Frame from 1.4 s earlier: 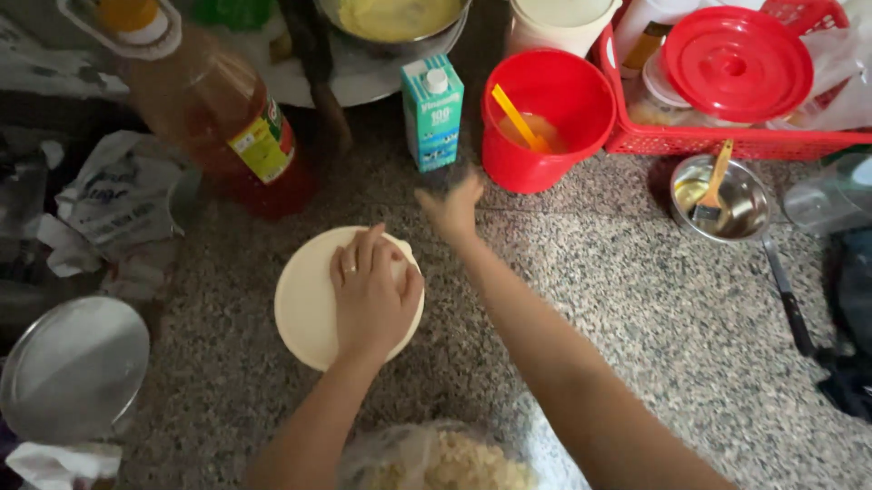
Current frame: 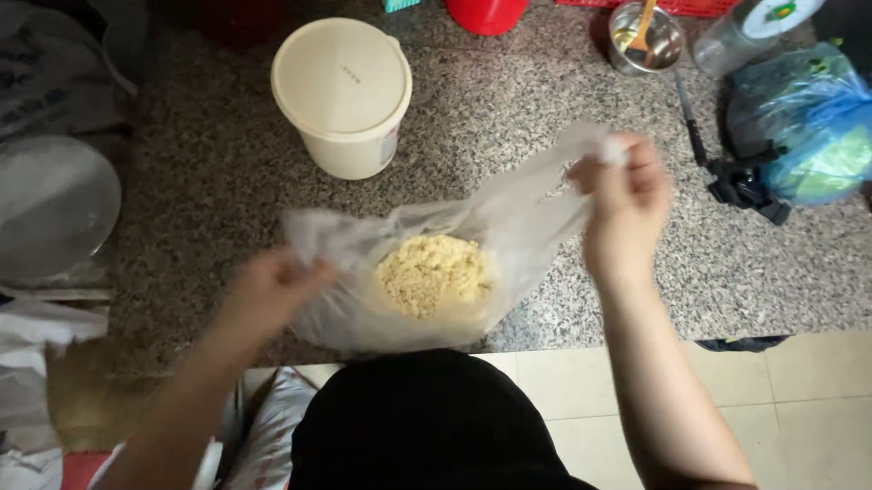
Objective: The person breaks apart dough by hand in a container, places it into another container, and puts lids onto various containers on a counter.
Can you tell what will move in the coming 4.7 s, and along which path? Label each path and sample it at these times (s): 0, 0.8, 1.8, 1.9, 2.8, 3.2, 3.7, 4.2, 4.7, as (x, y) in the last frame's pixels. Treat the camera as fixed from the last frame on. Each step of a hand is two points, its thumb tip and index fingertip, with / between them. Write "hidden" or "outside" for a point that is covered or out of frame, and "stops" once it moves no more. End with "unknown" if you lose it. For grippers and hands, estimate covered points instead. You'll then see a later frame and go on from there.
clear plastic bag of crumbled dough: (431, 276) (430, 240) (435, 248) (425, 250) (411, 256) (476, 247) (568, 159) outside outside
left hand: (334, 271)/(325, 274) (455, 118)/(471, 160) (430, 232)/(437, 227) (437, 224)/(433, 219) (343, 189)/(346, 196) (338, 95)/(305, 63) (395, 83)/(373, 41) (397, 82)/(375, 38) (416, 98)/(399, 52)
right hand: (604, 148)/(600, 151) (487, 171)/(515, 74) (472, 161)/(440, 152) (450, 175)/(413, 179) (390, 278)/(420, 189) (519, 214)/(516, 219) (585, 129)/(581, 145) outside (415, 94)/(428, 108)

